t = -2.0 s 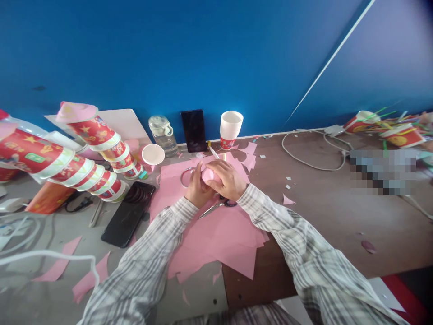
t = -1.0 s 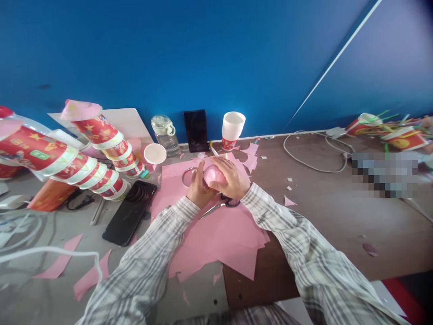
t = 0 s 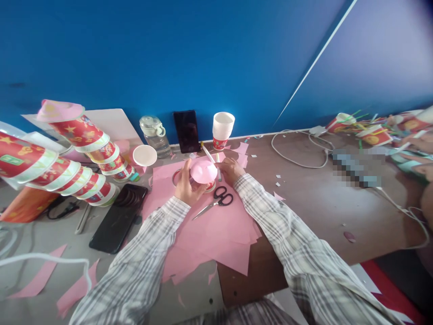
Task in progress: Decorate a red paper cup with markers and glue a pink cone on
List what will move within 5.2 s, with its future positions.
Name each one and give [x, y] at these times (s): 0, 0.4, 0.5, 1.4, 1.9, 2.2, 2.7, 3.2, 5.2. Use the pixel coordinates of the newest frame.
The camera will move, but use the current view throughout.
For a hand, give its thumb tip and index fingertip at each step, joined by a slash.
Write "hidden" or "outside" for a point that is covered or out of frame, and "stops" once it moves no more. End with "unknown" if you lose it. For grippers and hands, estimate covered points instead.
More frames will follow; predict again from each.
white marker with green end: hidden [219, 174] [220, 169] [240, 151] [236, 152] [234, 152] [232, 153] [229, 154] [221, 172]
left hand: [208, 184]/[189, 161] [208, 184]/[190, 161] [208, 184]/[190, 161] [209, 184]/[198, 164] [211, 186]/[199, 164] [212, 189]/[199, 164] [211, 189]/[195, 161] [212, 186]/[199, 164] [207, 178]/[202, 162]
right hand: [222, 169]/[215, 167] [224, 169]/[218, 167] [225, 167]/[221, 163] [240, 149]/[240, 151] [238, 147]/[236, 155] [236, 148]/[233, 155] [232, 151]/[231, 153] [228, 154]/[229, 155] [219, 177]/[216, 165]

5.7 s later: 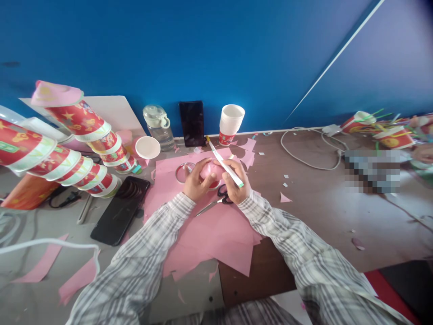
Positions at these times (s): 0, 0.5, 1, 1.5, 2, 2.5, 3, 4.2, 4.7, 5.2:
white marker with green end: [229, 169] [246, 163] [242, 169] [243, 168] [242, 169] [244, 168] [243, 170] [240, 170] [243, 166] [243, 168]
right hand: [225, 174]/[224, 162] [243, 164]/[238, 157] [236, 168]/[232, 168] [236, 167]/[233, 167] [235, 168]/[232, 170] [236, 167]/[234, 170] [234, 170]/[232, 172] [233, 169]/[229, 170] [236, 166]/[232, 166] [235, 166]/[232, 168]

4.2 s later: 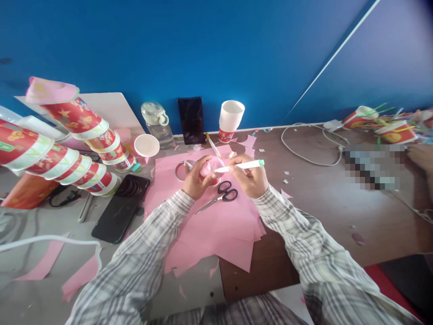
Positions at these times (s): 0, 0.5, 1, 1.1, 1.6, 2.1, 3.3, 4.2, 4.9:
white marker with green end: [239, 167] [243, 163] [242, 165] [243, 164] [246, 163] [240, 169] [230, 192] [233, 197] [240, 200]
right hand: [232, 166]/[229, 167] [236, 162]/[232, 163] [235, 163]/[232, 165] [235, 163]/[232, 165] [238, 162]/[235, 165] [232, 169]/[229, 170] [223, 188]/[216, 189] [225, 199]/[218, 191] [230, 199]/[225, 193]

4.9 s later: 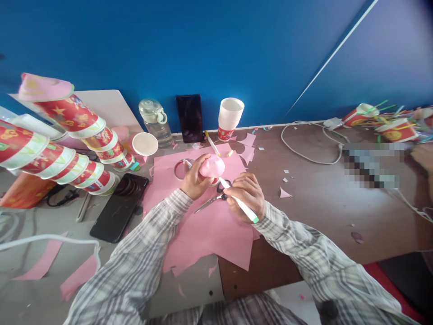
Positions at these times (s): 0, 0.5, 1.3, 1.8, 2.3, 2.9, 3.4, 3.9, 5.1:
white marker with green end: [239, 200] [239, 198] [235, 199] [234, 200] [236, 200] [239, 198] [240, 198] [239, 196] [241, 178]
right hand: [230, 199]/[224, 193] [229, 196]/[224, 190] [226, 198]/[222, 192] [226, 198]/[221, 193] [228, 197]/[224, 193] [230, 195]/[226, 190] [230, 195]/[226, 190] [231, 193]/[227, 189] [236, 182]/[234, 170]

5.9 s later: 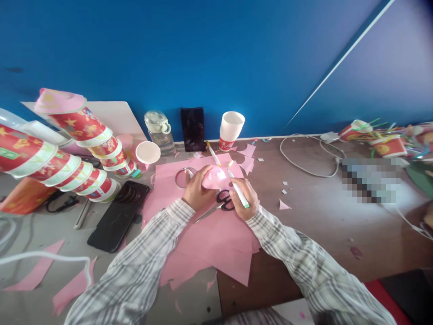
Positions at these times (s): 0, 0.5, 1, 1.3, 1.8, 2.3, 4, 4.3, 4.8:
white marker with green end: [238, 190] [237, 188] [234, 187] [233, 184] [231, 183] [230, 182] hidden [235, 180] [239, 178]
left hand: [217, 187]/[211, 167] [216, 186]/[207, 164] [217, 186]/[206, 164] [215, 188]/[206, 165] [216, 189]/[205, 165] [216, 187]/[206, 165] [209, 189]/[199, 163] [216, 192]/[197, 164] [214, 189]/[196, 162]

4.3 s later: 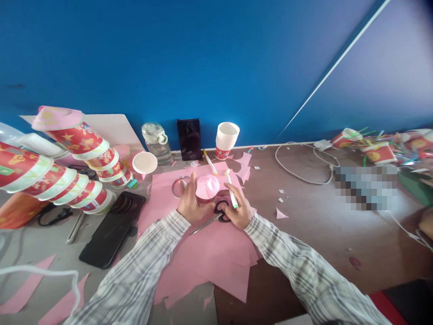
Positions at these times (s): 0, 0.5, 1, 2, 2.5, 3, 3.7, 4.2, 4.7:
white marker with green end: [231, 190] [236, 189] [234, 189] [231, 191] [233, 191] [230, 196] [240, 197] [228, 188] [222, 189]
left hand: [213, 202]/[194, 174] [211, 200]/[193, 173] [211, 200]/[193, 173] [208, 196]/[197, 173] [208, 195]/[203, 177] stops
right hand: [224, 206]/[225, 184] [226, 202]/[230, 183] [225, 204]/[228, 183] [223, 206]/[224, 186] [225, 203]/[228, 184] [220, 211]/[220, 195] [240, 205]/[234, 188] [224, 196]/[218, 186] [219, 196]/[211, 194]

